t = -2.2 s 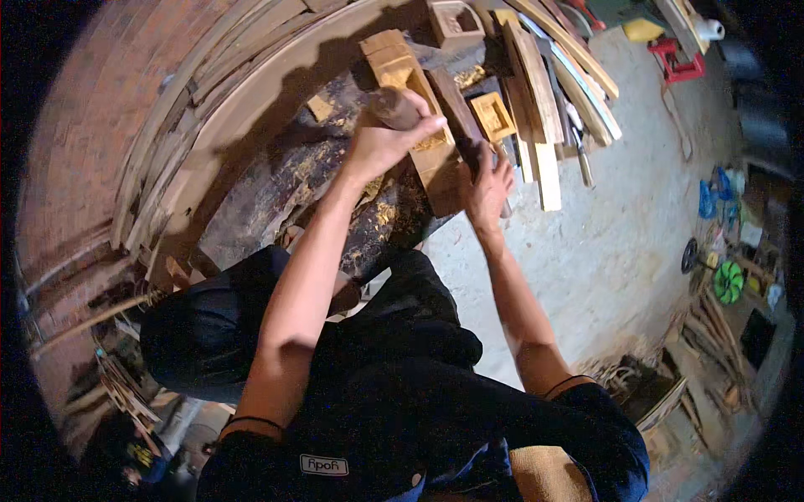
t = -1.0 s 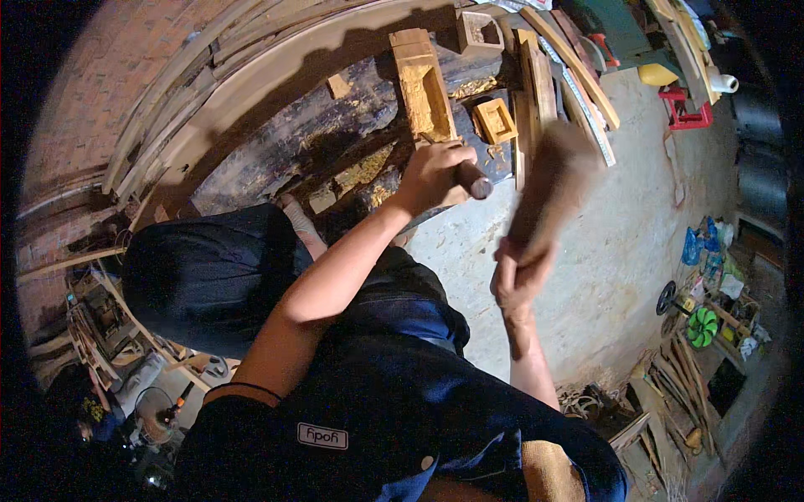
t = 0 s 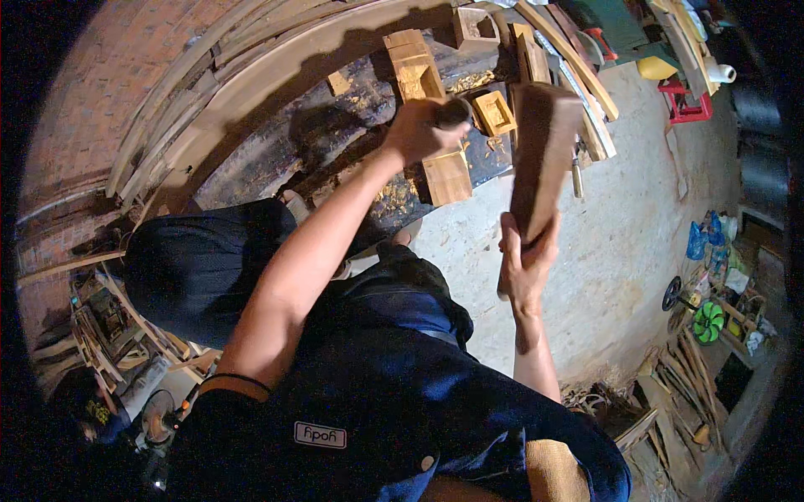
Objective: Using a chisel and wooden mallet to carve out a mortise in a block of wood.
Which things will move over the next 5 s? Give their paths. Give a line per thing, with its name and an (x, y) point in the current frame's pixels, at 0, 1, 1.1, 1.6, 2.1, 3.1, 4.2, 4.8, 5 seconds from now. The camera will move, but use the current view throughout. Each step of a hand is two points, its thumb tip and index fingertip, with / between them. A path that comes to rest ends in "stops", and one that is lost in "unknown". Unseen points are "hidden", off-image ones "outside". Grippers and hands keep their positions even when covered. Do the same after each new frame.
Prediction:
wooden-handled chisel: (443, 115) (435, 103) (435, 106) (450, 169) (398, 95) (404, 95) (422, 115) (389, 97) (397, 97)
dark wooden mallet: (535, 182) (530, 199) (527, 199) (496, 196) (525, 199) (502, 196) (465, 120) (498, 172) (495, 154)
left hand: (468, 131)/(460, 124) (462, 114)/(451, 107) (464, 120)/(452, 112) (469, 173)/(462, 163) (429, 89)/(419, 90) (420, 112)/(419, 97) (439, 120)/(435, 116) (409, 106)/(404, 101) (424, 112)/(420, 105)
right hand: (505, 220)/(532, 205) (497, 224)/(515, 215) (498, 225)/(515, 217) (479, 234)/(510, 207) (498, 227)/(519, 217) (481, 219)/(499, 215) (458, 171)/(490, 145) (481, 196)/(506, 181) (481, 190)/(511, 170)

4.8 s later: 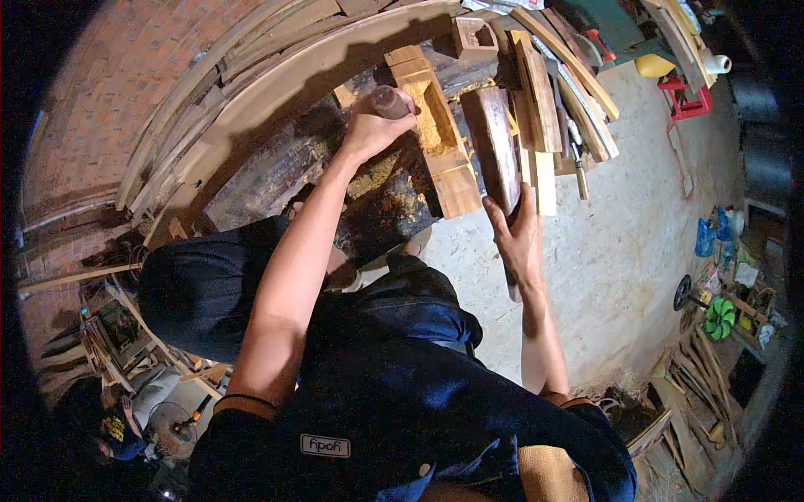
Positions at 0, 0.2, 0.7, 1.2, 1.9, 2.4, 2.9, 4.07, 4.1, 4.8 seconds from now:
wooden-handled chisel: (393, 108) (401, 108) (392, 108) (408, 110) (383, 95) (426, 107) (446, 133) (406, 124) (398, 127) (430, 141)
dark wooden mallet: (501, 176) (497, 158) (477, 125) (504, 161) (437, 127) (506, 160) (491, 150) (449, 129) (449, 130) (519, 130)
left hand: (413, 115)/(407, 111) (427, 121)/(424, 114) (410, 108)/(405, 108) (428, 119)/(421, 114) (411, 101)/(407, 99) (437, 121)/(434, 113) (449, 148)/(454, 135) (428, 134)/(422, 129) (423, 130)/(417, 126) (452, 149)/(445, 141)
right hand: (486, 199)/(510, 184) (485, 193)/(514, 172) (465, 165)/(495, 146) (488, 188)/(517, 173) (452, 173)/(479, 147) (489, 197)/(517, 175) (476, 193)/(503, 166) (454, 178)/(483, 152) (453, 177)/(481, 151) (483, 182)/(514, 163)

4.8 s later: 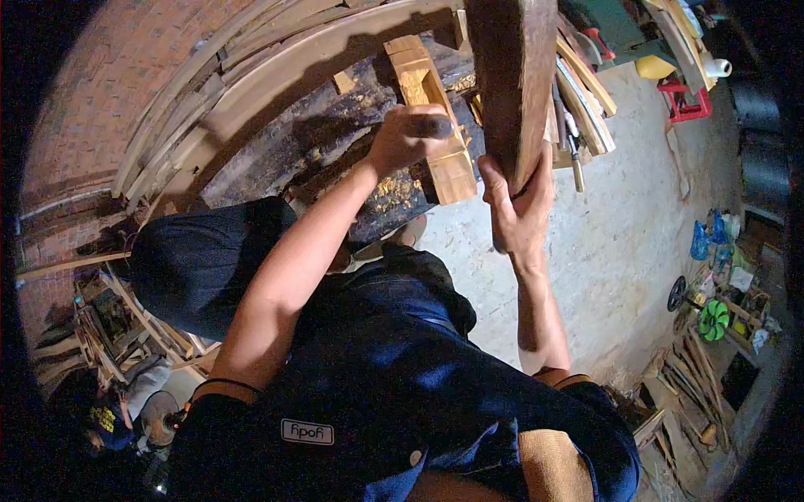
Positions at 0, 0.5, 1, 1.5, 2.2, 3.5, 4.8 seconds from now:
wooden-handled chisel: (427, 125) (433, 146) (419, 96) (371, 78) (437, 117) (438, 115) (403, 87)
dark wooden mallet: (515, 113) (471, 147) (504, 140) (462, 123) (474, 125) (473, 125) (485, 138)
left hand: (449, 134)/(442, 126) (452, 150)/(447, 142) (437, 109)/(431, 98) (434, 92)/(427, 88) (453, 134)/(447, 122) (450, 122)/(444, 114) (432, 100)/(424, 99)
right hand: (478, 163)/(510, 146) (470, 191)/(496, 175) (481, 170)/(505, 171) (471, 163)/(498, 150) (476, 176)/(503, 151) (471, 172)/(500, 151) (477, 174)/(503, 163)

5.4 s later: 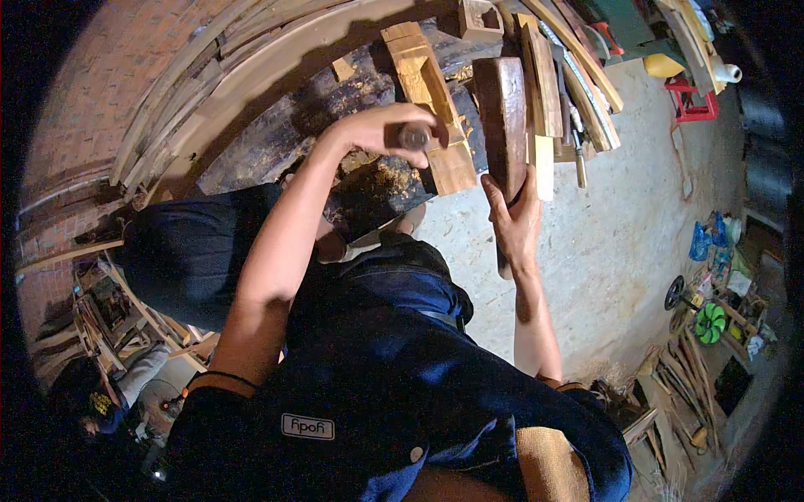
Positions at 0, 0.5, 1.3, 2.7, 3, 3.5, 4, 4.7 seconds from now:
wooden-handled chisel: (415, 134) (424, 111) (445, 152) (465, 154) (468, 156) (449, 100) (453, 118) (441, 95)
dark wooden mallet: (504, 151) (510, 153) (476, 165) (513, 172) (521, 173) (521, 172) (501, 137) (517, 155)
left hand: (427, 166)/(435, 135) (441, 132)/(431, 109) (462, 159)/(465, 143) (469, 164)/(466, 153) (483, 156)/(477, 148) (462, 124)/(460, 110) (463, 140)/(466, 120) (448, 125)/(451, 118)
right hand: (484, 178)/(508, 175) (490, 178)/(512, 177) (476, 213)/(503, 185) (488, 204)/(511, 195) (496, 199)/(515, 194) (494, 200)/(510, 197) (483, 182)/(516, 162) (486, 193)/(511, 185)

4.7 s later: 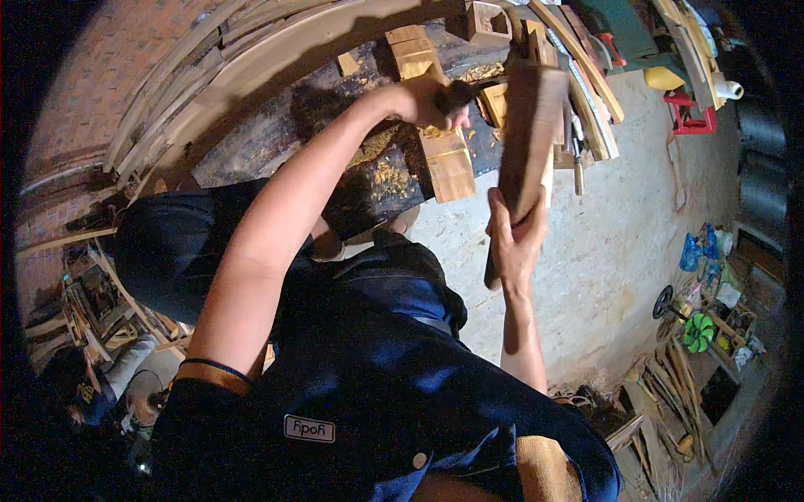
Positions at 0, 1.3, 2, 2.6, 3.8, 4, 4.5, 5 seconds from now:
wooden-handled chisel: (452, 98) (454, 103) (442, 80) (456, 118) (449, 94) (457, 101) (458, 121) (417, 77)
dark wooden mallet: (524, 163) (559, 149) (519, 155) (500, 134) (521, 142) (530, 137) (508, 140) (508, 153)
left hand: (457, 128)/(460, 122) (460, 127)/(455, 119) (456, 105)/(463, 98) (457, 142)/(464, 137) (479, 108)/(459, 107) (485, 116)/(472, 111) (470, 131)/(470, 124) (453, 69)/(438, 75)
right hand: (492, 198)/(515, 192) (499, 192)/(527, 181) (495, 180)/(522, 170) (484, 177)/(514, 166) (491, 178)/(523, 167) (497, 179)/(525, 168) (479, 185)/(514, 162) (490, 184)/(520, 169)

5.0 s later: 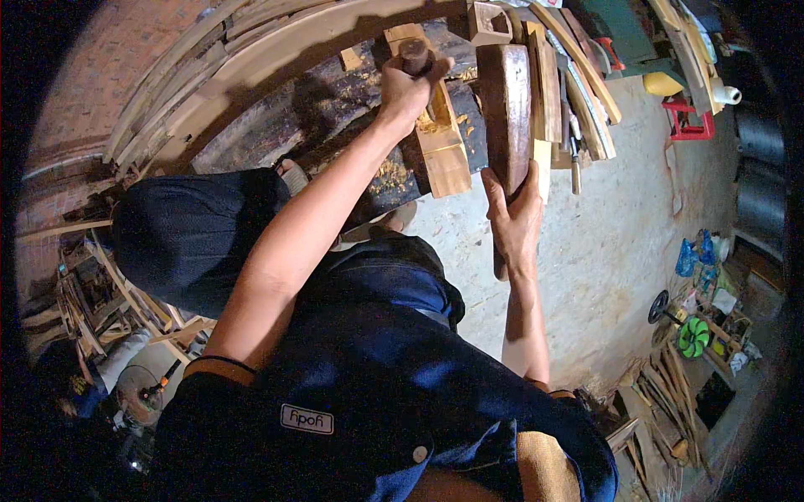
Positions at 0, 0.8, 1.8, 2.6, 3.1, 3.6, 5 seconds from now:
wooden-handled chisel: (417, 70) (468, 147) (440, 72) (468, 138) (433, 77) (462, 136) (469, 136)
dark wooden mallet: (506, 144) (546, 144) (529, 159) (541, 166) (524, 155) (511, 161) (517, 156)
left hand: (452, 62)/(437, 69) (483, 161)/(479, 151) (473, 89)/(458, 83) (482, 145)/(476, 140) (462, 85)/(454, 80) (477, 151)/(473, 141) (482, 133)/(479, 132)
right hand: (488, 175)/(518, 162) (509, 186)/(533, 176) (499, 185)/(520, 179) (492, 198)/(518, 183) (495, 186)/(515, 182) (487, 202)/(513, 186) (496, 191)/(518, 183)

